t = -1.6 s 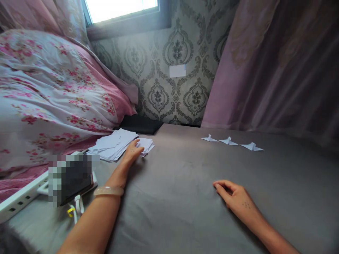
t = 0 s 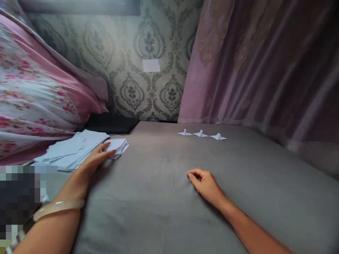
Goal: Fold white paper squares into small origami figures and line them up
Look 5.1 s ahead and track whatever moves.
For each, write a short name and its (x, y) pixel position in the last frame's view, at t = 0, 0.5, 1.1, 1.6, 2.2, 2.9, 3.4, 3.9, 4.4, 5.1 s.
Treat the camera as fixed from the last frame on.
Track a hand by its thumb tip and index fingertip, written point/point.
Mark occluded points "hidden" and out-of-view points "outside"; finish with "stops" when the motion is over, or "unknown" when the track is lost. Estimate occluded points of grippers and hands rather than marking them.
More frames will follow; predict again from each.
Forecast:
white paper square: (116, 145) (140, 152) (180, 163) (184, 174) (183, 171) (182, 175) (182, 176) (178, 174) (180, 178) (180, 178)
right hand: (189, 175)/(186, 177) (190, 175)/(186, 177) (198, 162)/(193, 172) (194, 170)/(195, 161) (191, 178)/(189, 170) (192, 175)/(196, 187) (192, 176)/(193, 177) (188, 185)/(181, 181) (186, 193)/(181, 181) (187, 193)/(182, 180)

